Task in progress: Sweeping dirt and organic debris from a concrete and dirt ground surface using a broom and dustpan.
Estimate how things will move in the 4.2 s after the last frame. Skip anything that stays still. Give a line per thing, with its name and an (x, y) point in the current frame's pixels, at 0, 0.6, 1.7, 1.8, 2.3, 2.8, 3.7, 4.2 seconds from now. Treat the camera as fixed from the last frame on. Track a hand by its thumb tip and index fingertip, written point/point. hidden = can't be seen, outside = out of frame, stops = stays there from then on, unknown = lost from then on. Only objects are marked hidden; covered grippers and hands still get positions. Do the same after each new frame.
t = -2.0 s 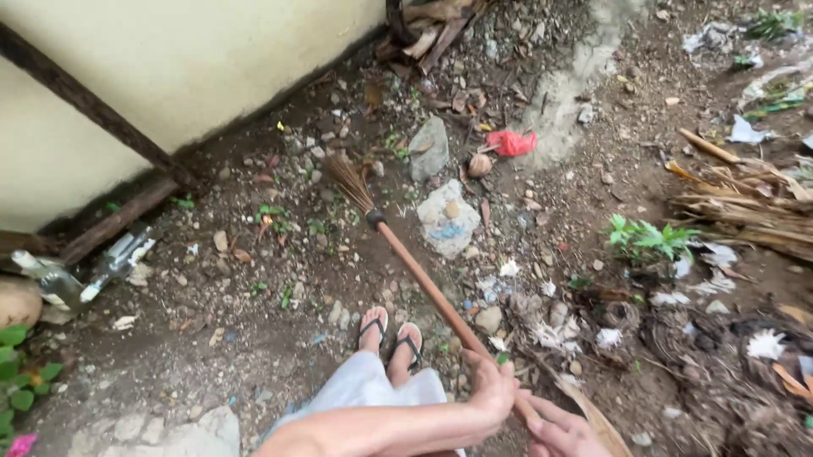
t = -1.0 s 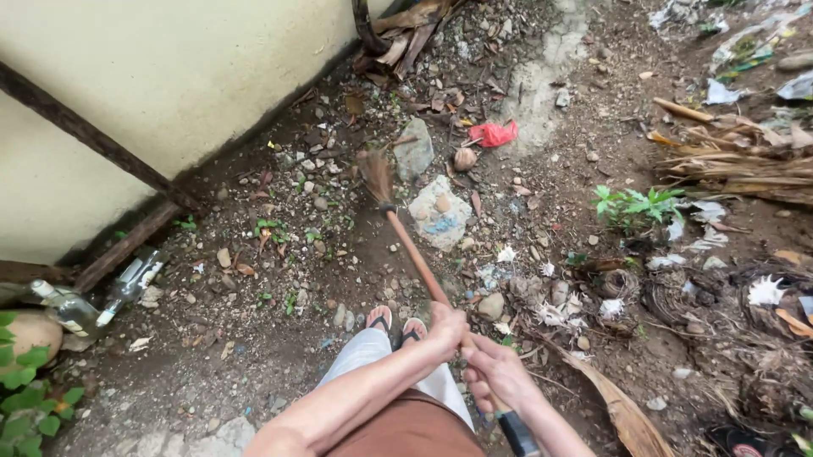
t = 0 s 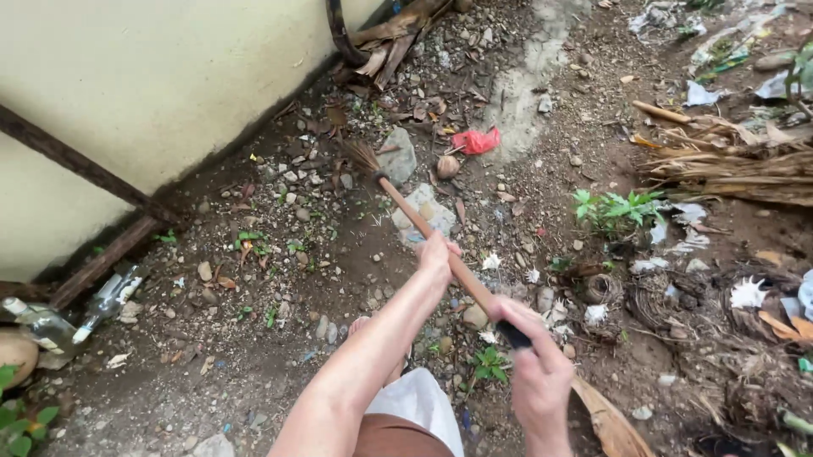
wooden-handled stick broom: (422, 225) (444, 230) (438, 215) (433, 224) (427, 223) (439, 237) (512, 261) (505, 288)
left hand: (436, 231)/(440, 240) (445, 225)/(451, 230) (449, 211)/(445, 216) (448, 225)/(441, 228) (444, 222)/(439, 228) (443, 232)/(446, 240) (519, 268)/(511, 274) (530, 294)/(525, 297)
right hand: (542, 335)/(509, 310) (576, 332)/(569, 316) (633, 344)/(622, 343) (627, 338)/(616, 336) (590, 384)/(583, 380) (549, 357)/(540, 347) outside/(647, 456) unknown

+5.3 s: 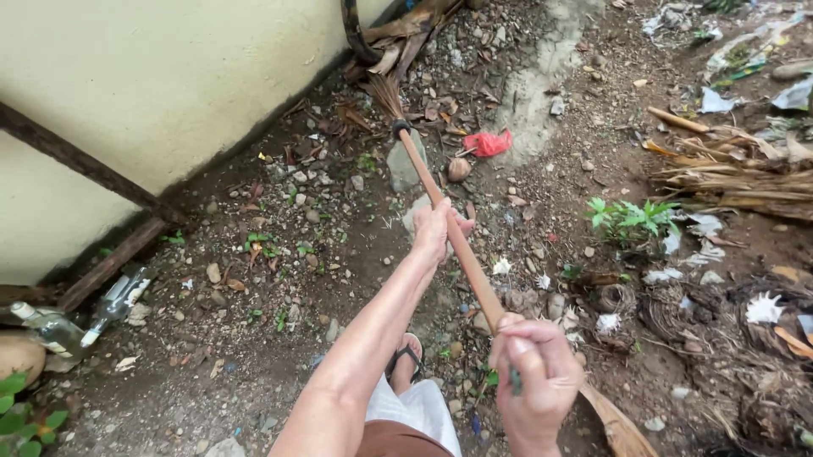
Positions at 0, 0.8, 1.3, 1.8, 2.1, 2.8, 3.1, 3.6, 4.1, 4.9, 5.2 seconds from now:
wooden-handled stick broom: (445, 212) (383, 215) (395, 186) (465, 152) (461, 171) (412, 145) (456, 133) (426, 153) (473, 163) (472, 152) (496, 145)
left hand: (446, 199)/(451, 211) (404, 207)/(405, 216) (414, 180)/(415, 189) (477, 161)/(477, 170) (470, 177)/(472, 184) (430, 159)/(432, 164) (471, 144)/(469, 148) (444, 163)/(441, 169) (489, 172)/(486, 178) (480, 160)/(478, 167) (497, 158)/(494, 166)
right hand: (518, 342)/(512, 333) (507, 306)/(499, 300) (510, 248)/(503, 243) (587, 244)/(578, 236) (584, 222)/(575, 217) (534, 201)/(525, 201) (568, 231)/(560, 222) (552, 228)/(543, 230) (616, 282)/(599, 282) (593, 236)/(583, 233) (572, 227)/(566, 220)

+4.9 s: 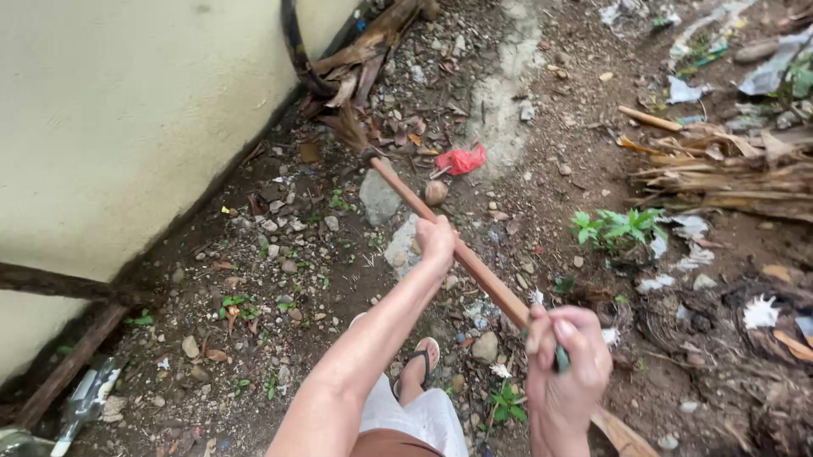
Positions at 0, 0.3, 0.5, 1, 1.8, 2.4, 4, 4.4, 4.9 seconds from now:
wooden-handled stick broom: (432, 220) (455, 207) (474, 209) (456, 199) (435, 226) (410, 250) (328, 232) (330, 200) (329, 216)
left hand: (445, 212)/(444, 220) (463, 205)/(461, 213) (481, 213)/(479, 219) (461, 202)/(460, 211) (460, 222)/(462, 228) (435, 225)/(440, 234) (357, 223)/(356, 226) (362, 195)/(358, 200) (339, 208)/(334, 212)
right hand: (566, 322)/(555, 320) (542, 315)/(535, 308) (537, 357)/(528, 348) (530, 307)/(522, 299) (569, 262)/(559, 262) (550, 334)/(537, 327) (470, 302)/(460, 301) (460, 291)/(449, 286) unknown

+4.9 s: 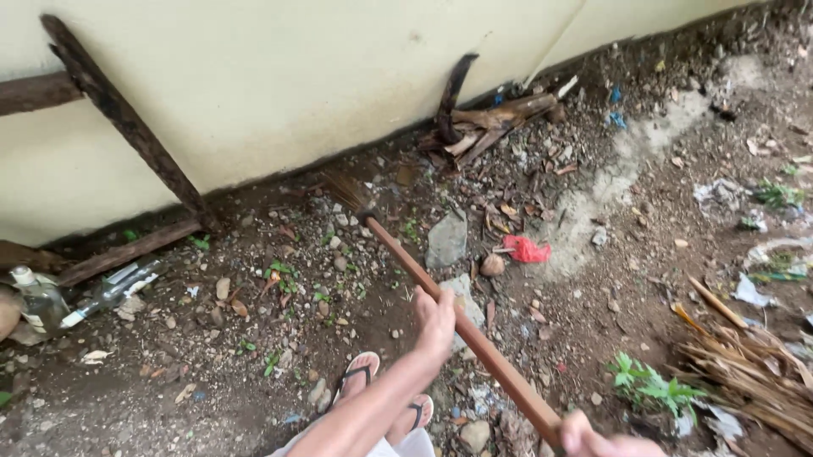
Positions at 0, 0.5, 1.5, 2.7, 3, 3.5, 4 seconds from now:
wooden-handled stick broom: (432, 289) (388, 314) (427, 324) (453, 312) (448, 309) (522, 360) (532, 358)
left hand: (447, 290)/(435, 287) (410, 312)/(388, 307) (438, 322)/(427, 314) (453, 320)/(441, 307) (447, 308)/(437, 301) (524, 369)/(517, 355) (524, 364)/(516, 351)

